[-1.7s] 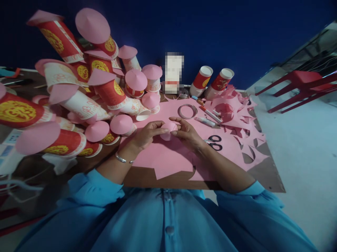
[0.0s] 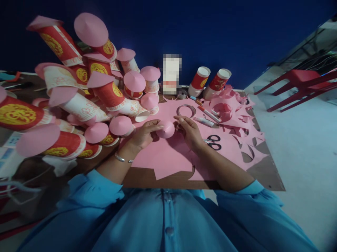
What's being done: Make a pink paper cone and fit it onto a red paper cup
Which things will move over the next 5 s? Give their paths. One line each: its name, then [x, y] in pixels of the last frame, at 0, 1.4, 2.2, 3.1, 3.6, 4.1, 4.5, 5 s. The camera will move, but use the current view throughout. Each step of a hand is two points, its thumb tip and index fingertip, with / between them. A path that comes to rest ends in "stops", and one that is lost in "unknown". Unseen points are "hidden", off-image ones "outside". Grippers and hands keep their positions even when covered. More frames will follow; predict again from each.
right hand: [178, 119]/[175, 118] [172, 125]/[175, 131] [172, 127]/[171, 132] [173, 124]/[174, 132] [174, 123]/[177, 131] [173, 126]/[176, 131] [177, 120]/[176, 129] [171, 130]/[174, 133]

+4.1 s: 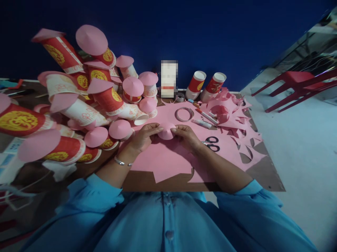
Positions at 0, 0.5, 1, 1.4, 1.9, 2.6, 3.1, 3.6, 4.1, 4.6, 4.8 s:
right hand: [171, 129]/[174, 134] [175, 123]/[175, 132] [169, 133]/[172, 135] [173, 122]/[175, 132] [171, 129]/[174, 134] [172, 127]/[174, 132] [175, 122]/[174, 128] [173, 125]/[174, 132] stops

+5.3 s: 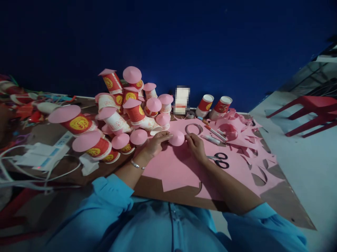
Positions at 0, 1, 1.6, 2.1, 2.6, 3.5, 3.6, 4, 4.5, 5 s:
pink paper cone: [176, 138] [158, 153] [165, 150] [180, 126] [181, 129] stops
left hand: [173, 135]/[168, 137] [157, 154]/[152, 146] [163, 153]/[158, 145] [181, 129]/[178, 123] [176, 135]/[178, 130] [172, 144]/[174, 145] [171, 142]/[174, 144] [176, 146]/[179, 144] [178, 149]/[181, 148] [179, 149]/[182, 147]
right hand: [185, 136]/[183, 140] [178, 147]/[174, 146] [178, 146]/[175, 145] [179, 148]/[177, 147] [179, 148]/[176, 146] [197, 133]/[196, 132] [202, 132]/[203, 132] [203, 153]/[203, 151] [207, 151]/[206, 154] [211, 148]/[210, 148]

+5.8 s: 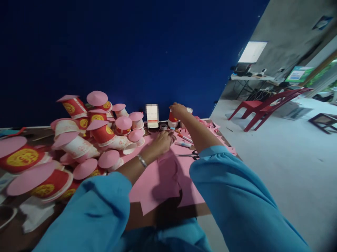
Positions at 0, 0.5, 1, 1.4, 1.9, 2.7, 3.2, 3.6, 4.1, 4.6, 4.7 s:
red paper cup with gold emblem: [173, 115] [173, 116] [171, 102] [159, 146] [158, 161] [157, 164] [157, 164] [157, 164] [156, 164] [153, 160] [152, 160]
white marker with red end: [187, 139] [187, 139] [187, 139] [187, 139] [188, 139] [158, 150] [159, 151] [162, 143] [163, 142] [165, 140] [168, 136]
small red marker cap: [180, 135] [180, 135] [180, 135] [180, 135] [180, 136] [146, 152] [148, 154] [146, 155] hidden hidden hidden
left hand: [171, 139]/[175, 135] [176, 136]/[176, 128] [171, 130]/[173, 129] [155, 141]/[161, 141] [159, 170]/[157, 152] [150, 151]/[151, 150] [146, 149]/[146, 159] [150, 154]/[151, 154] [150, 157]/[154, 150] [154, 164]/[152, 150] [151, 161]/[153, 149]
right hand: [171, 113]/[169, 109] [172, 112]/[170, 111] [172, 97]/[171, 90] [161, 140]/[157, 135] [187, 139]/[190, 139] [157, 150]/[158, 151] [160, 146]/[161, 145] [163, 143]/[165, 143] [165, 141]/[165, 141] [167, 138]/[169, 139] [171, 132]/[173, 135]

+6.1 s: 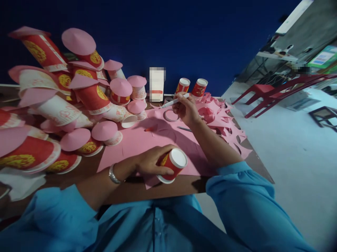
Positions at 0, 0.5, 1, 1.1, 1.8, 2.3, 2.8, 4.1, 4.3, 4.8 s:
red paper cup with gold emblem: [172, 165] [172, 162] [144, 123] [144, 123] [148, 122] [154, 126] hidden [154, 125] stops
white marker with red end: [174, 102] [195, 61] [169, 112] [169, 116] [171, 117] [174, 109] [176, 122] [181, 141] [180, 146] [180, 146]
left hand: [174, 175]/[181, 157] [174, 173]/[180, 157] [136, 116]/[144, 116] [138, 116]/[147, 119] [155, 133]/[154, 118] [159, 140]/[158, 122] unknown
right hand: [178, 93]/[177, 99] [200, 50]/[196, 63] [172, 107]/[168, 112] [169, 109]/[168, 117] [167, 113]/[167, 118] [165, 106]/[165, 111] [164, 120]/[165, 119] [167, 138]/[167, 138] [165, 144]/[165, 143] [165, 142]/[166, 141]

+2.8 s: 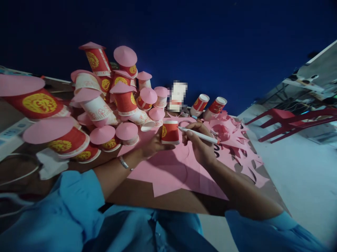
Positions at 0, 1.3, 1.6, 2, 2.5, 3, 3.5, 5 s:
white marker with red end: [199, 135] [198, 154] [197, 160] stops
right hand: [188, 131]/[188, 131] [185, 149]/[184, 148] [183, 154]/[182, 153] [184, 152]/[183, 151] stops

